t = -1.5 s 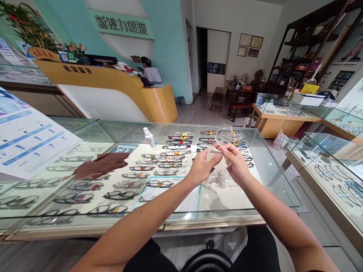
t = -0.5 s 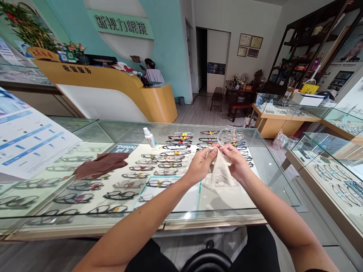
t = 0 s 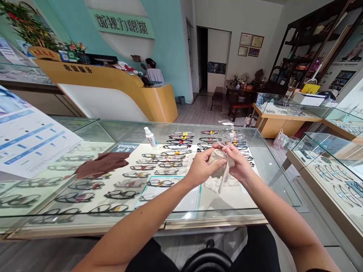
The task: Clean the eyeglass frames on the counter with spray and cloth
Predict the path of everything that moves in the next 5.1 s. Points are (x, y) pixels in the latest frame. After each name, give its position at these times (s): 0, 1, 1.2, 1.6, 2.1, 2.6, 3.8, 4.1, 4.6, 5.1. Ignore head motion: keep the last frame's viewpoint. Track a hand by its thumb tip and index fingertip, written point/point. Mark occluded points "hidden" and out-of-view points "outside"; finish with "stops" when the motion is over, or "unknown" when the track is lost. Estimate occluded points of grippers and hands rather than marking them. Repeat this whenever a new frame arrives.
clear-framed eyeglasses: (225, 144) (218, 148) (218, 148) (218, 146) (217, 146) (215, 148) (218, 152) (223, 150) (231, 146) (230, 146)
beige cleaning cloth: (220, 165) (211, 158) (212, 157) (211, 156) (212, 155) (212, 163) (210, 161) (214, 158) (203, 149) (191, 144)
left hand: (228, 160)/(225, 156) (210, 140)/(217, 146) (211, 139)/(218, 143) (210, 138)/(211, 141) (217, 148)/(217, 145) (221, 151)/(214, 152) (219, 151)/(214, 148) (206, 138)/(210, 147) (198, 130)/(200, 139) (204, 137)/(198, 150)
right hand: (227, 148)/(226, 150) (219, 156)/(223, 159) (220, 154)/(223, 159) (219, 153)/(222, 157) (220, 152)/(222, 155) (214, 162)/(213, 161) (214, 158)/(214, 160) (217, 155)/(217, 159) (233, 141)/(232, 146) (232, 143)/(231, 149)

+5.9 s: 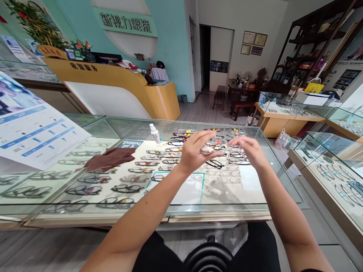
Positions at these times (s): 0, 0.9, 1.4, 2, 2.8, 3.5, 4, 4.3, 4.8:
clear-framed eyeglasses: (225, 141) (206, 130) (207, 131) (218, 136) (227, 85) (228, 91) (225, 91) (228, 89) (230, 87)
beige cleaning cloth: (203, 150) (190, 137) (191, 137) (197, 142) (189, 94) (194, 101) (190, 101) (192, 99) (195, 97)
left hand: (222, 154)/(214, 134) (208, 133)/(193, 121) (208, 134)/(194, 121) (216, 142)/(202, 130) (213, 95)/(201, 74) (218, 99)/(205, 81) (214, 99)/(199, 79) (215, 98)/(201, 79) (220, 95)/(206, 76)
right hand: (240, 138)/(238, 146) (208, 165)/(207, 164) (218, 152)/(220, 154) (227, 144)/(234, 132) (240, 101)/(249, 81) (242, 102)/(250, 88) (238, 103)/(246, 90) (241, 100)/(250, 86) (243, 98)/(251, 86)

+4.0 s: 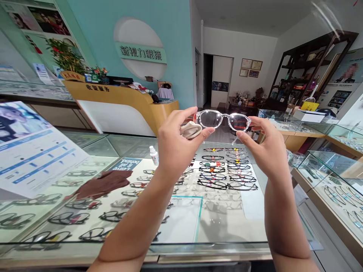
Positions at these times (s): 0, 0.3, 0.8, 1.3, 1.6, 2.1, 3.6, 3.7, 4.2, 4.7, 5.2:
clear-framed eyeglasses: (224, 120) (227, 119) (229, 117) (229, 117) (228, 117) (229, 115) (226, 113) (225, 114) (223, 112) (221, 111) (225, 115)
beige cleaning cloth: (191, 130) (192, 128) (195, 128) (195, 128) (195, 126) (194, 122) (195, 125) (194, 126) (193, 127) (191, 124) (193, 131)
left hand: (213, 128)/(200, 110) (215, 127)/(202, 110) (220, 125)/(206, 109) (221, 125)/(207, 108) (219, 123)/(205, 106) (217, 121)/(205, 106) (217, 120)/(201, 106) (217, 121)/(199, 105) (218, 122)/(195, 101) (215, 122)/(196, 97) (218, 130)/(194, 102)
right hand: (237, 131)/(245, 118) (240, 130)/(248, 116) (242, 128)/(249, 114) (241, 127)/(245, 116) (240, 128)/(246, 117) (242, 125)/(250, 110) (241, 124)/(247, 109) (240, 125)/(246, 110) (240, 125)/(244, 105) (252, 122)/(249, 103) (260, 114)/(252, 111)

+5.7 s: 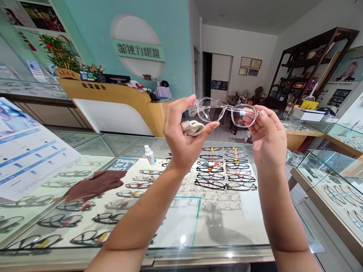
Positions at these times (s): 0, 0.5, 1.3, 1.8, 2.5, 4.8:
clear-framed eyeglasses: (226, 113) (223, 111) (222, 110) (219, 108) (222, 125) (210, 152)
beige cleaning cloth: (192, 128) (186, 124) (192, 128) (190, 128) (207, 145) hidden
left hand: (218, 126)/(196, 98) (215, 124)/(193, 97) (213, 117)/(193, 102) (204, 110)/(194, 103) (219, 117)/(222, 126) unknown
right hand: (260, 110)/(252, 108) (256, 111)/(249, 112) (255, 111)/(247, 113) (254, 113)/(243, 110) (221, 132)/(220, 120) (216, 142)/(216, 145)

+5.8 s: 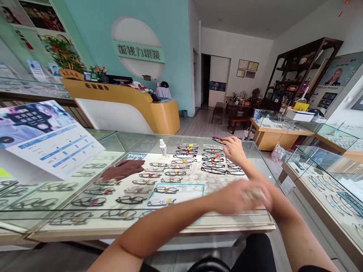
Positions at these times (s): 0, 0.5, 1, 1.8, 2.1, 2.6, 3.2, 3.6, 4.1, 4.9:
beige cleaning cloth: (255, 196) (201, 166) (204, 164) (204, 168) (204, 168) (201, 160) (197, 151) (211, 163) (211, 162) hidden
dark red-framed eyeglasses: (220, 141) (211, 152) (214, 154) (216, 157) (216, 158) (215, 158) (221, 156) (221, 156) (221, 155) (232, 148)
left hand: (246, 173)/(243, 179) (213, 156)/(212, 159) (218, 157)/(214, 160) (216, 155)/(213, 161) (215, 157)/(212, 162) (216, 158)/(211, 161) (202, 147)/(201, 144) (218, 163)/(221, 158) (218, 161)/(217, 159) (220, 162)/(216, 163)
right hand: (223, 146)/(221, 142) (216, 162)/(211, 153) (222, 152)/(232, 163) (216, 157)/(219, 160) (215, 159)/(219, 161) (217, 157)/(220, 161) (220, 154)/(225, 158) (221, 153)/(226, 158) (221, 153)/(223, 157) (232, 145)/(238, 151)

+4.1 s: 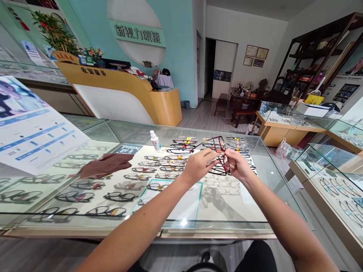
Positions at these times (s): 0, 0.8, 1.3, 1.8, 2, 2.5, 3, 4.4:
beige cleaning cloth: (210, 161) hidden hidden (164, 146) (162, 147) (193, 155) (201, 165) hidden
dark red-framed eyeglasses: (223, 153) (237, 146) (245, 143) (246, 143) (246, 142) (244, 142) (233, 146) (216, 159)
small white spray bottle: (155, 141) (155, 141) (157, 135) (155, 138) (151, 138) (191, 138) (203, 146) (205, 152)
left hand: (220, 160)/(218, 157) (221, 161)/(217, 161) (163, 128)/(160, 130) (163, 135)/(159, 136) (160, 135)/(156, 135) (201, 135)/(196, 134) (212, 146)/(209, 148) (210, 148)/(206, 155)
right hand: (224, 151)/(226, 155) (237, 142)/(243, 149) (245, 139)/(248, 146) (247, 139)/(251, 149) (247, 138)/(247, 141) (246, 137)/(245, 141) (234, 143)/(237, 148) (215, 160)/(220, 161)

